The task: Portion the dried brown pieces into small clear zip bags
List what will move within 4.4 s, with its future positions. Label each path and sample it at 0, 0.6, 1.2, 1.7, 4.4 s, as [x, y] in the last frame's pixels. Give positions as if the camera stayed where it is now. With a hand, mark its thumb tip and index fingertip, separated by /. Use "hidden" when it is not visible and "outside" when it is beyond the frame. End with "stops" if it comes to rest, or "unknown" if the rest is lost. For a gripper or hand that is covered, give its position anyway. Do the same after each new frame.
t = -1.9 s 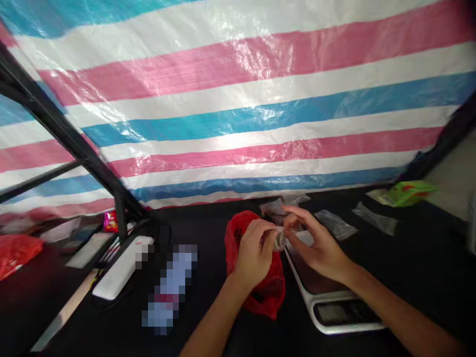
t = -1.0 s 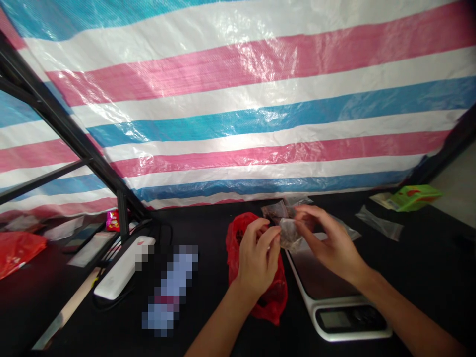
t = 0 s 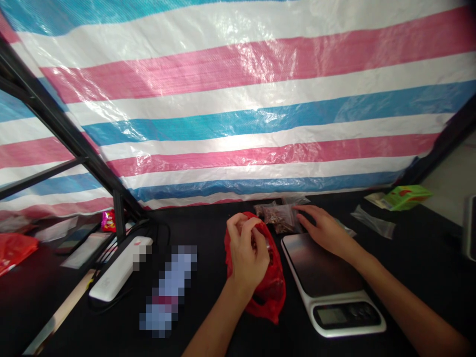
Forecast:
small clear zip bag: hidden hidden hidden [276, 204] [222, 215]
red plastic bag of dried pieces: [264, 278] [264, 278] [264, 278] [264, 278] [259, 241]
left hand: [253, 230]/[262, 223] [253, 230]/[262, 223] [253, 230]/[263, 224] [276, 231]/[259, 209] [232, 217]/[231, 215]
right hand: [298, 216]/[292, 210] [304, 210]/[298, 209] [306, 209]/[302, 210] [309, 212]/[292, 206] unknown

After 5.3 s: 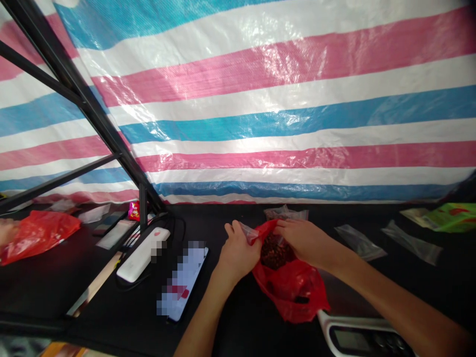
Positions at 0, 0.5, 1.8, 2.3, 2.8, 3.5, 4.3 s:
small clear zip bag: [250, 233] [247, 228] [243, 223] [262, 235] [260, 237] [261, 233] [248, 226]
small clear plastic scoop cup: hidden [282, 242] [275, 241] [270, 230] [266, 232] [267, 229] [283, 237]
left hand: [259, 237]/[246, 231] [256, 232]/[249, 229] [251, 226]/[246, 225] [270, 239]/[265, 231] [271, 236]/[265, 232] [272, 234]/[264, 228] [260, 221]/[249, 222]
right hand: [292, 239]/[272, 236] [289, 245]/[279, 244] [283, 249]/[276, 245] [274, 239]/[263, 229] [269, 234]/[263, 235] [267, 235]/[257, 224] [284, 233]/[282, 239]

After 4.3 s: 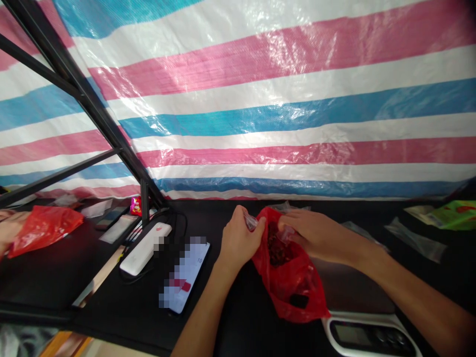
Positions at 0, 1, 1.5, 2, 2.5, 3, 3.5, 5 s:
small clear zip bag: [251, 222] [249, 225] [246, 221] [242, 216] [261, 229] [248, 218] [247, 259] [231, 272]
red plastic bag of dried pieces: [287, 268] [285, 262] [281, 259] [279, 267] [283, 281] stops
small clear plastic scoop cup: [286, 234] [277, 233] [273, 234] [267, 234] [267, 224] [281, 205] [275, 250] [266, 248]
left hand: [263, 218]/[251, 219] [261, 225]/[258, 224] [251, 218]/[250, 220] [253, 212]/[246, 210] [275, 228]/[270, 221] [260, 215]/[253, 215] [259, 250]/[248, 253] [246, 260]/[238, 259]
right hand: [287, 230]/[285, 236] [278, 238]/[274, 231] [281, 246]/[261, 239] [275, 236]/[264, 225] [276, 225]/[260, 224] [284, 213]/[276, 207] [284, 253]/[274, 255] [273, 251]/[263, 246]

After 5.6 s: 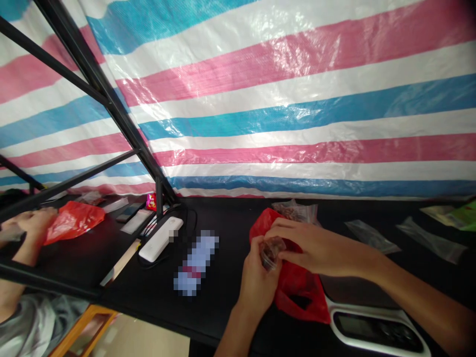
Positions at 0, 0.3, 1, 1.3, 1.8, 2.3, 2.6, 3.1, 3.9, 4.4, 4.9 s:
small clear zip bag: [267, 256] [267, 259] [260, 257] [260, 262] [248, 268] [266, 284] [265, 276] [256, 269] [271, 231] [269, 238] [253, 230]
red plastic bag of dried pieces: [292, 278] [292, 278] [292, 278] [292, 278] [292, 278] [292, 278] [289, 271] [282, 263] [288, 273] stops
small clear plastic scoop cup: [274, 246] [271, 253] [284, 233] [282, 247] [282, 252] [285, 250] [287, 252] [283, 253] [289, 222] [277, 230] [278, 232]
left hand: [280, 253]/[272, 241] [279, 255]/[269, 239] [270, 251]/[263, 244] [268, 253]/[262, 245] [253, 255]/[245, 249] [273, 271]/[259, 257] [277, 262]/[266, 254] [267, 258]/[261, 254] [287, 233]/[276, 212] [285, 240]/[276, 220] [264, 226]/[252, 213]
right hand: [280, 255]/[268, 249] [281, 254]/[254, 252] [284, 242]/[275, 232] [288, 252]/[274, 243] [289, 253]/[274, 248] [296, 251]/[281, 252] [292, 253]/[281, 253] [288, 256]/[277, 255] [295, 231]/[286, 215] [290, 238]/[274, 225] [287, 240]/[272, 228]

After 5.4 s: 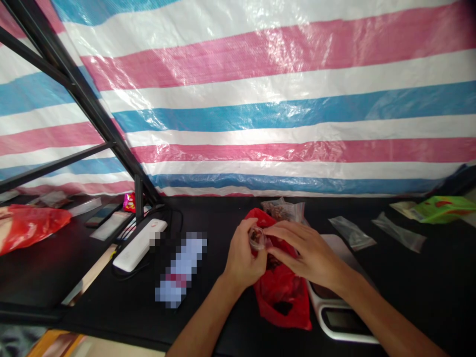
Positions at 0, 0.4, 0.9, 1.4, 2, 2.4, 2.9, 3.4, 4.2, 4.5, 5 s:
small clear zip bag: [257, 240] [260, 233] [271, 233] [331, 258] [329, 257] [329, 257] [320, 251] [293, 234] [274, 248] stops
left hand: [262, 244]/[256, 222] [267, 241]/[257, 222] [278, 251]/[269, 232] [266, 239]/[270, 243] [263, 236]/[268, 242] [262, 235]/[267, 242] [260, 233]/[265, 240] [279, 249]/[276, 239] [261, 234]/[263, 233] [264, 237]/[266, 242] [257, 235]/[261, 237]
right hand: [271, 249]/[262, 234] [280, 242]/[272, 238] [284, 229]/[280, 229] [312, 238]/[313, 241] [315, 216]/[310, 218] [313, 221]/[308, 224] [318, 262]/[320, 252] [289, 243]/[286, 236] [281, 233]/[285, 240] [278, 233]/[281, 240] [277, 234]/[278, 239]

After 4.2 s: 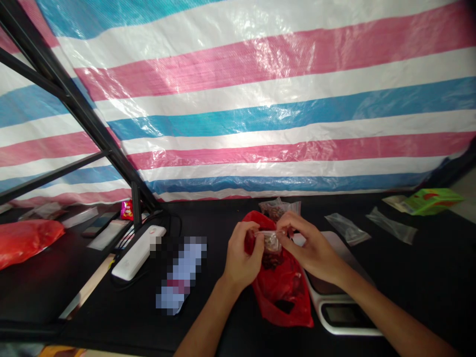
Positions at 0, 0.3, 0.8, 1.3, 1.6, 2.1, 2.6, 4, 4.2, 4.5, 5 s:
small clear zip bag: [271, 247] [272, 247] [269, 247] [270, 247] [273, 248] [272, 247] [274, 249] [303, 213] stops
small clear zip bag: [347, 229] [347, 229] [347, 229] [347, 229] [347, 229] [347, 229] [347, 229] [330, 209] [309, 205] [281, 244] [245, 244]
left hand: [258, 235]/[261, 234] [262, 238]/[264, 242] [255, 236]/[258, 237] [256, 238]/[260, 240] [261, 240]/[265, 239] [263, 242]/[267, 243] [265, 242]/[268, 241] [253, 236]/[260, 235] [266, 243]/[268, 237] [287, 259]/[265, 223] [250, 235]/[247, 229]
right hand: [278, 232]/[282, 239] [275, 233]/[278, 240] [274, 234]/[275, 238] [273, 237]/[274, 241] [274, 236]/[275, 240] [272, 239]/[270, 241] [273, 239]/[275, 241] [331, 202]/[332, 201] [317, 194]/[322, 194] [279, 233]/[274, 220] [275, 244]/[268, 239]

